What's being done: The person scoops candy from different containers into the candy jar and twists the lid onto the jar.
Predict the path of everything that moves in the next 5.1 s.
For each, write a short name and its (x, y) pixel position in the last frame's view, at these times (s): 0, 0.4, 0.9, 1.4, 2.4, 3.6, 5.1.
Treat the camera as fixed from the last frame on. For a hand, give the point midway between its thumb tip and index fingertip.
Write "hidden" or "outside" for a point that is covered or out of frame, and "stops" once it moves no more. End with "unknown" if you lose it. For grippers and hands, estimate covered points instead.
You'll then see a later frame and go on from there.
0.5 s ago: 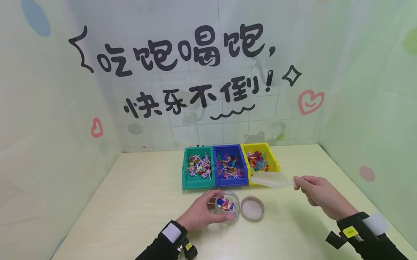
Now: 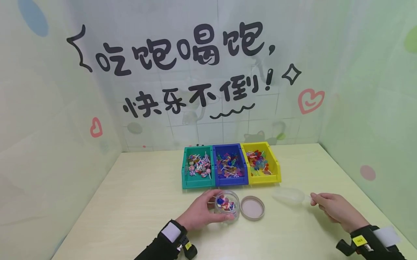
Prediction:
round white jar lid: (252, 208) (252, 208) (252, 208) (252, 208) (252, 208) (250, 183) (226, 201)
right hand: (304, 197) (304, 198) (312, 184) (276, 176) (246, 204) (244, 179) (220, 206)

